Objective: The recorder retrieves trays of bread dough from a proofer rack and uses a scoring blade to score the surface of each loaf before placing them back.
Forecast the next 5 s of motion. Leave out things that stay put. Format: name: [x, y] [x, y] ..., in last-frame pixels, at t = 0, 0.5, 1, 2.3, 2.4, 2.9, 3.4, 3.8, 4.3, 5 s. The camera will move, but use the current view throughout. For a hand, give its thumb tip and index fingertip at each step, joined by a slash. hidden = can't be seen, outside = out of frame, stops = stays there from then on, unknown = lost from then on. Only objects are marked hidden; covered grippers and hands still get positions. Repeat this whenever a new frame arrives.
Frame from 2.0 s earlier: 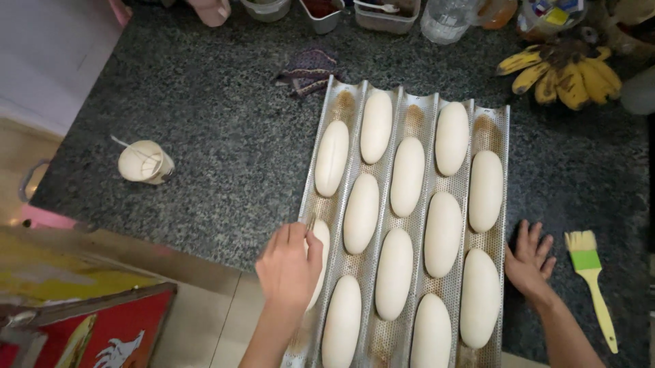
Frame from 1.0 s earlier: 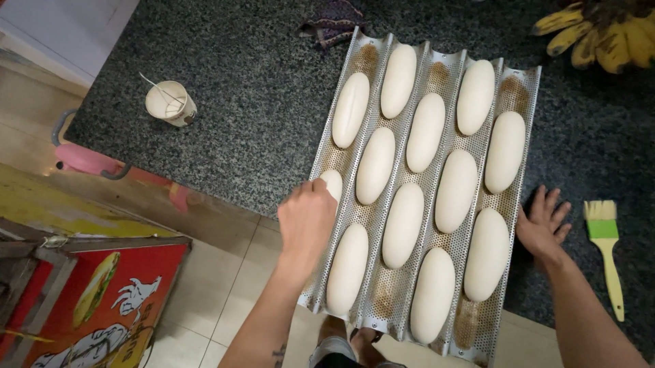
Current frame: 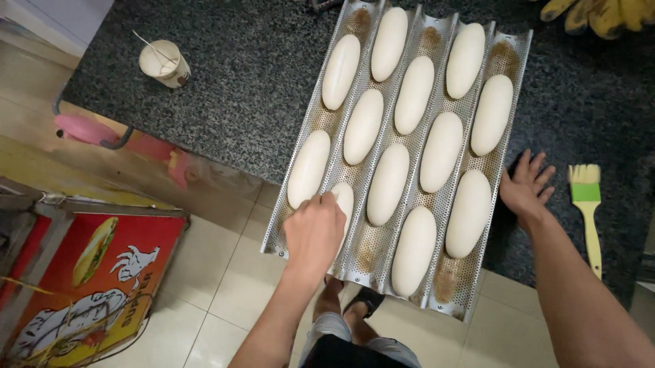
small razor scoring blade: [336, 196] [342, 188] [348, 179] [356, 142] [357, 139] [384, 12] [395, 25] [403, 36] [414, 50] [430, 64]
left hand: [328, 208]/[326, 210] [314, 269]/[314, 273] [343, 193]/[338, 195] [346, 158]/[343, 154] [349, 148]/[346, 150] [378, 22]/[374, 25] outside [377, 57]/[375, 61] [407, 59]/[403, 59] [416, 68]/[415, 69]
right hand: [500, 167]/[531, 155] [499, 166]/[530, 154] [499, 171]/[527, 156] [496, 170]/[525, 156] [496, 171]/[525, 157] [493, 182]/[522, 163] [491, 181]/[523, 164] stops

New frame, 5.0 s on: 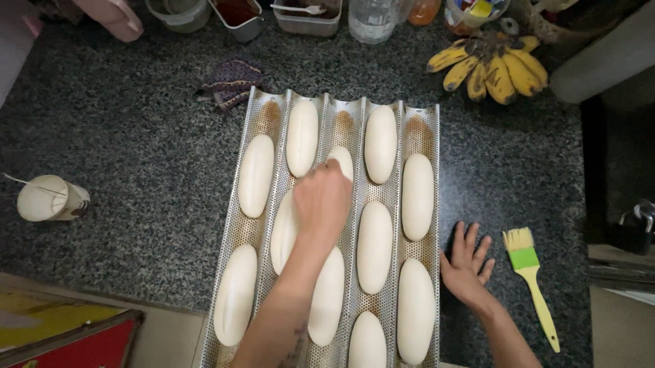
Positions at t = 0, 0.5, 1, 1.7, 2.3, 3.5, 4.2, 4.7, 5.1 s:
small razor scoring blade: [340, 185] [354, 198] hidden hidden [442, 174] [385, 265] hidden hidden outside
left hand: [331, 179]/[331, 180] [349, 211]/[346, 211] [385, 116]/[379, 115] [385, 183]/[384, 186] [437, 183]/[432, 184] [382, 279]/[378, 278] [385, 240]/[385, 241] [373, 343]/[370, 344] outside
right hand: [437, 251]/[462, 227] [436, 250]/[461, 225] [434, 251]/[459, 226] [435, 247]/[460, 224] [436, 252]/[461, 227] [438, 250]/[462, 226] [439, 248]/[461, 224] [438, 250]/[463, 226] [450, 296]/[473, 263]

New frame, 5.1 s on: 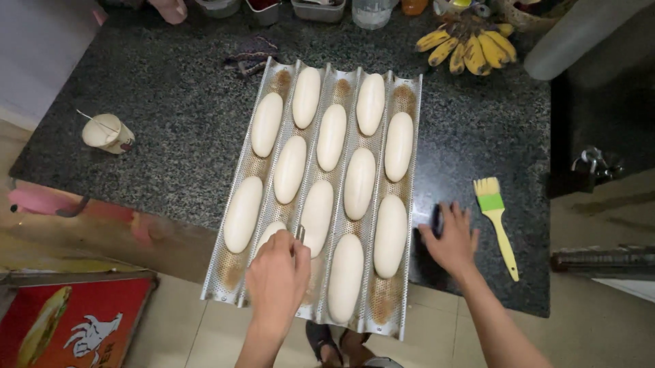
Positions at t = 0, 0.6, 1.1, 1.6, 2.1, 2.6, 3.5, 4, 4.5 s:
small razor scoring blade: [300, 233] [310, 192] hidden hidden hidden hidden hidden hidden hidden
left hand: [295, 247]/[293, 251] [308, 202]/[304, 207] [308, 200]/[309, 201] [314, 271]/[311, 270] [345, 258]/[342, 260] [341, 313]/[340, 312] [392, 217]/[388, 220] [392, 240]/[390, 243] [369, 316]/[364, 320]
right hand: [420, 229]/[442, 205] [409, 244]/[439, 209] [408, 246]/[440, 209] [410, 247]/[443, 210] [409, 242]/[441, 208] [410, 242]/[442, 208] [405, 242]/[439, 208] [408, 241]/[441, 207] [403, 243]/[439, 208]

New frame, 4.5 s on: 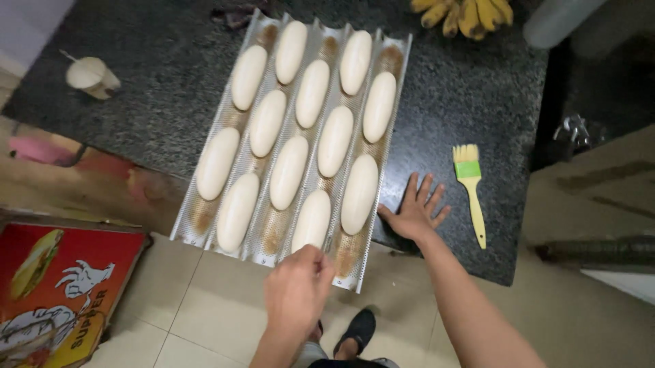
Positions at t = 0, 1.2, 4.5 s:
left hand: [323, 262]/[318, 267] [98, 154]/[106, 154] unknown
right hand: [378, 208]/[417, 175] [449, 240]/[445, 235] unknown

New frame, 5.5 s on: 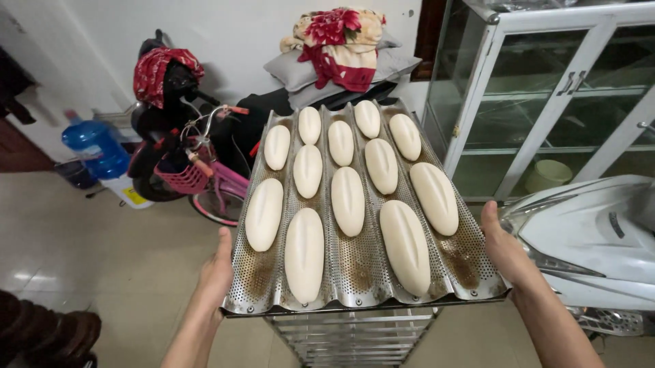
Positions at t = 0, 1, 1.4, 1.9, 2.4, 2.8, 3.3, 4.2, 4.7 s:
left hand: [223, 231]/[240, 253] [244, 222]/[250, 257] [202, 266]/[212, 262] outside unknown
right hand: [492, 203]/[482, 230] [468, 201]/[464, 227] [464, 189]/[456, 174] outside unknown

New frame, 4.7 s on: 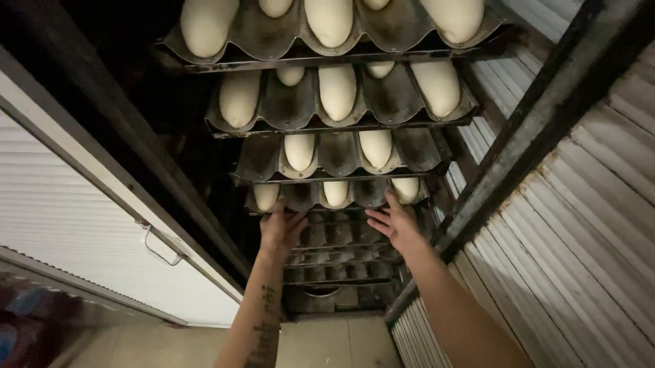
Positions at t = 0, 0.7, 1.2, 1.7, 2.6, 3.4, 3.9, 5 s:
perforated metal baguette tray with thirteen dough loaves: [336, 192] [321, 219] [316, 249] [314, 257] [299, 366] outside outside outside
left hand: [284, 198]/[278, 211] [255, 283]/[256, 288] outside/[200, 361] [177, 343]/[205, 346] outside outside unknown
right hand: [385, 189]/[391, 202] [384, 282]/[397, 286] outside outside outside outside outside outside

